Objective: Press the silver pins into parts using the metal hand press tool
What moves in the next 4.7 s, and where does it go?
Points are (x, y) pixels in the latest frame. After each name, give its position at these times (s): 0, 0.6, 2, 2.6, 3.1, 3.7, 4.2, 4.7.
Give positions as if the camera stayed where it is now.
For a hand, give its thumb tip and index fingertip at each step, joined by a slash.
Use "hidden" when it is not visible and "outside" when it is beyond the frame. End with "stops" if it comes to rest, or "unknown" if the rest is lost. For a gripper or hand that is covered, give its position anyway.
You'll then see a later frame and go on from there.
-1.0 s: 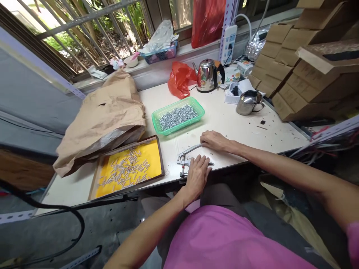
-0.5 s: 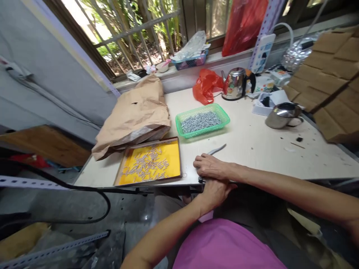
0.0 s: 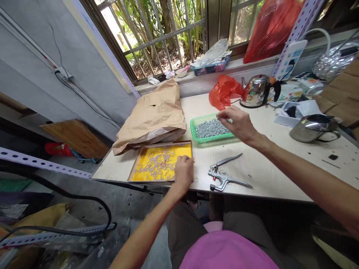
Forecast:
silver metal hand press pliers: (223, 174) (223, 174) (224, 171) (221, 170) (221, 170) (222, 169) (224, 170) (236, 166)
left hand: (192, 163)/(195, 161) (175, 161)/(177, 163) (224, 180)/(215, 183) (221, 179)/(216, 183) (219, 181)/(216, 184) (222, 180)/(216, 184) (221, 179)/(215, 185) (234, 174)/(235, 163)
right hand: (220, 119)/(217, 118) (239, 177)/(234, 177) (240, 175)/(242, 178) (237, 147)/(237, 152) (236, 145)/(237, 150) (242, 176)/(231, 151) (243, 177)/(241, 163) (240, 174)/(241, 167)

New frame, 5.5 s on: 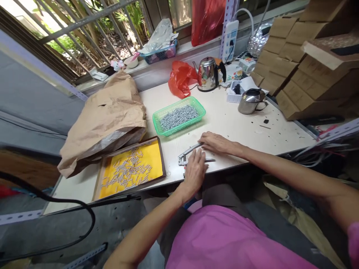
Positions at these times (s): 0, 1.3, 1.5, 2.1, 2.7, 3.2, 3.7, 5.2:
silver metal hand press pliers: (187, 155) (185, 165) (185, 165) (189, 158) (191, 157) (191, 158) (191, 158) (187, 156)
left hand: (206, 165)/(207, 155) (144, 170)/(147, 172) (144, 172)/(146, 173) (188, 165)/(185, 169) (192, 167)/(186, 173) (193, 168)/(188, 172) (189, 164)/(187, 162) (216, 169)/(214, 157)
right hand: (201, 146)/(199, 144) (171, 117)/(167, 109) (180, 142)/(173, 135) (202, 158)/(204, 159) (203, 157)/(205, 158) (205, 162)/(193, 142) (202, 158)/(201, 149) (197, 138)/(198, 139)

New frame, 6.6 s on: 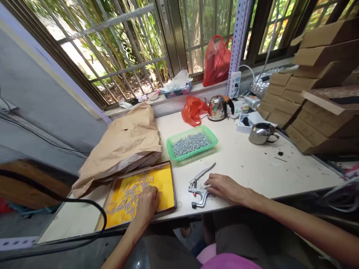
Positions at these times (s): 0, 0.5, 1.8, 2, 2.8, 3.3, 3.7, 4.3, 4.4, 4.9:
silver metal hand press pliers: (199, 188) (205, 184) (206, 187) (209, 186) (212, 182) (199, 195) (201, 192) (199, 193) (200, 188) (205, 188)
left hand: (156, 191)/(157, 194) (203, 192)/(198, 196) (203, 198)/(198, 207) (209, 195)/(205, 188) (215, 189)/(214, 180) (233, 213)/(231, 198) (162, 198)/(164, 198) (171, 193)/(171, 197) (186, 194)/(185, 198) (204, 198)/(199, 205)
right hand: (207, 188)/(206, 187) (219, 188)/(219, 190) (221, 191)/(216, 174) (221, 189)/(219, 179) (220, 186)/(217, 177) (202, 184)/(199, 184) (188, 196)/(189, 198) (205, 194)/(201, 187) (214, 199)/(212, 195) (218, 193)/(218, 192)

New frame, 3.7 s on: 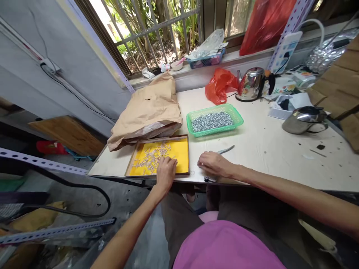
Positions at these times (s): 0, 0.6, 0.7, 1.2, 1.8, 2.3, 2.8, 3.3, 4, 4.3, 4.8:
silver metal hand press pliers: (215, 164) (212, 165) (213, 161) (217, 163) (218, 163) (216, 163) (228, 161) (228, 159) (213, 162) (217, 161) (214, 162)
left hand: (177, 162)/(178, 163) (185, 160)/(184, 163) (199, 163)/(198, 167) (215, 170)/(209, 175) (215, 172)/(207, 176) (211, 170)/(209, 175) (227, 170)/(230, 155) (232, 160)/(227, 158) (245, 181)/(243, 168) (239, 199)/(240, 191) (170, 157)/(172, 161)
right hand: (201, 165)/(201, 167) (217, 167)/(214, 161) (225, 173)/(223, 170) (229, 169)/(229, 169) (229, 172)/(224, 151) (229, 169)/(231, 159) (238, 172)/(234, 158) (234, 158)/(234, 158) (216, 157)/(213, 157) (208, 169)/(211, 170) (209, 120)/(206, 116)

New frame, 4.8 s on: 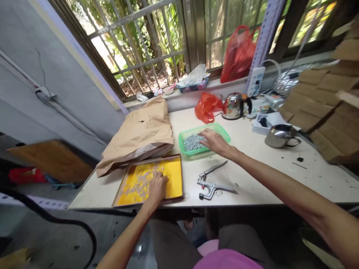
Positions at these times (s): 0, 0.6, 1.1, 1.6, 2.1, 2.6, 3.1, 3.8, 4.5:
silver metal hand press pliers: (209, 183) (212, 180) (213, 181) (215, 183) (215, 183) (222, 181) (225, 181) (214, 181) (212, 190)
left hand: (166, 179)/(167, 183) (208, 185)/(203, 186) (210, 189)/(204, 192) (216, 195)/(207, 198) (214, 194)/(207, 196) (222, 191)/(223, 178) (226, 187)/(222, 179) (245, 206)/(243, 194) (168, 184)/(169, 186)
right hand: (201, 141)/(198, 137) (225, 187)/(225, 188) (225, 187)/(225, 187) (227, 189)/(226, 189) (227, 190)/(220, 169) (227, 190)/(225, 177) (231, 186)/(230, 181) (228, 166)/(227, 166) (199, 180)/(197, 181)

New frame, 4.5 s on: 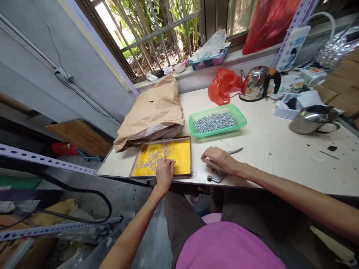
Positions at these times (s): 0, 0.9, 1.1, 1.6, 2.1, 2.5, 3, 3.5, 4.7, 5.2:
silver metal hand press pliers: (218, 169) (221, 161) (222, 161) (222, 163) (222, 164) (231, 163) (232, 162) (224, 156) (222, 163) (220, 160)
left hand: (175, 161)/(176, 163) (216, 168)/(212, 173) (218, 169)/(213, 174) (223, 174)/(213, 176) (219, 173)/(213, 177) (229, 171)/(232, 158) (235, 163)/(232, 158) (237, 166)/(238, 160) (174, 164)/(174, 167) (214, 166)/(210, 170)
right hand: (205, 159)/(203, 160) (235, 169)/(235, 170) (235, 169)/(236, 169) (236, 174)/(228, 148) (235, 172)/(235, 156) (237, 172)/(237, 160) (239, 163)/(240, 160) (239, 157)/(238, 152) (206, 121)/(204, 120) (237, 170)/(232, 168)

